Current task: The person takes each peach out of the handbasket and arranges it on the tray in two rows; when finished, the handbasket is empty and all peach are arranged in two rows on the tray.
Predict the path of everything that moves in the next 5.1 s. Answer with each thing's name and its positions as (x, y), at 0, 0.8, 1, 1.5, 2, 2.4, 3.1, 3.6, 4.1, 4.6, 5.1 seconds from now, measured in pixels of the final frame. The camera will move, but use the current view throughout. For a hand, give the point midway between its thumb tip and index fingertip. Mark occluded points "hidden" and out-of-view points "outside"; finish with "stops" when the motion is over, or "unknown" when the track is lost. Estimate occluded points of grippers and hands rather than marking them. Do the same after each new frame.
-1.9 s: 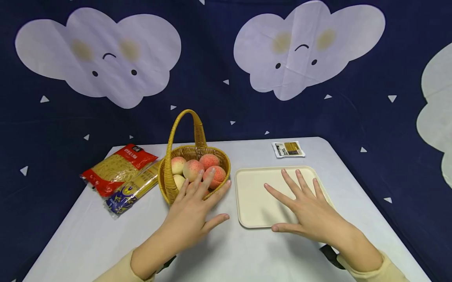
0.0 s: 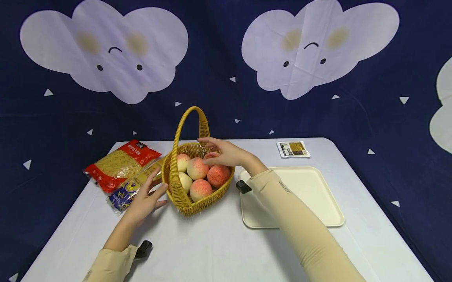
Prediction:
pale yellow-pink peach: (197, 168) (197, 168) (197, 168) (196, 169) (198, 165) (201, 161) (214, 150) (237, 154) (250, 167) (255, 176) (256, 175)
right hand: (200, 151) (192, 162) (193, 166) (194, 169) (195, 165) (200, 159) (216, 148) (239, 152) (252, 166) (256, 172) (257, 173)

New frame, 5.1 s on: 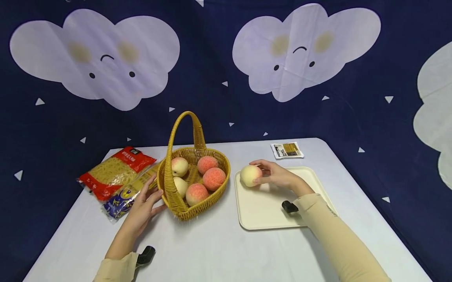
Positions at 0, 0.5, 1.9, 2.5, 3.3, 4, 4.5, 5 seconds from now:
right hand: (252, 174) (255, 175) (247, 154) (219, 150) (203, 151) (195, 158) (196, 164) (197, 166)

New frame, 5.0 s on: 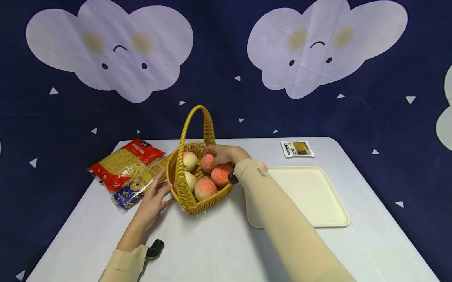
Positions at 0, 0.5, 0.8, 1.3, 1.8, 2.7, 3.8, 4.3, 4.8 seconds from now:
pink peach: (210, 162) (210, 159) (213, 153) (227, 147) (254, 151) (285, 168) (289, 171) (288, 171) (284, 171)
right hand: (206, 162) (206, 156) (209, 152) (225, 146) (253, 150) (285, 165) stops

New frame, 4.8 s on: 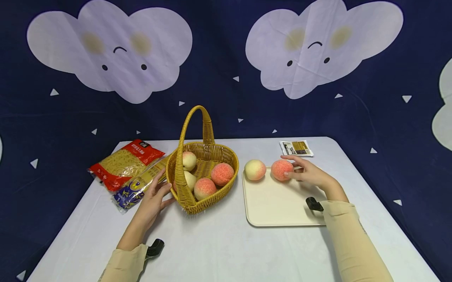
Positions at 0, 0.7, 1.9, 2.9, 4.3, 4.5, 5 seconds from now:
pink and yellow peach: (222, 174) (222, 174) (222, 174) (222, 174) (217, 168) stops
right hand: (284, 166) (286, 165) (255, 144) (225, 160) (211, 165) stops

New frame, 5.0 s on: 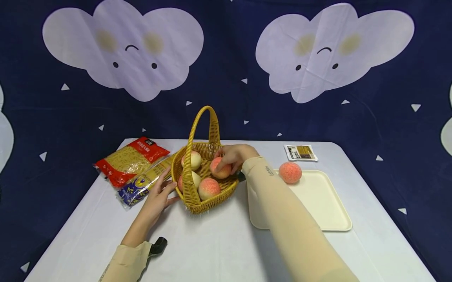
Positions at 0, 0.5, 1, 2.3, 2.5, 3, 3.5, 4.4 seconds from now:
pink and yellow peach: (220, 168) (221, 157) (230, 149) (281, 140) (289, 142) (307, 151) (318, 159) (321, 171)
right hand: (215, 166) (217, 156) (225, 146) (280, 137) (289, 139) (308, 147) (319, 156) (323, 167)

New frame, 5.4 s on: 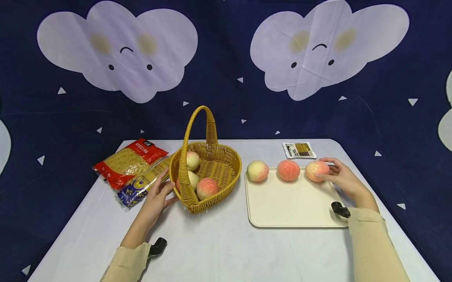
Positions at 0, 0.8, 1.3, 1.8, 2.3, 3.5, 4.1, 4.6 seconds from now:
right hand: (318, 168) (317, 166) (317, 166) (320, 163) (317, 142) (213, 144) (190, 149) (187, 155)

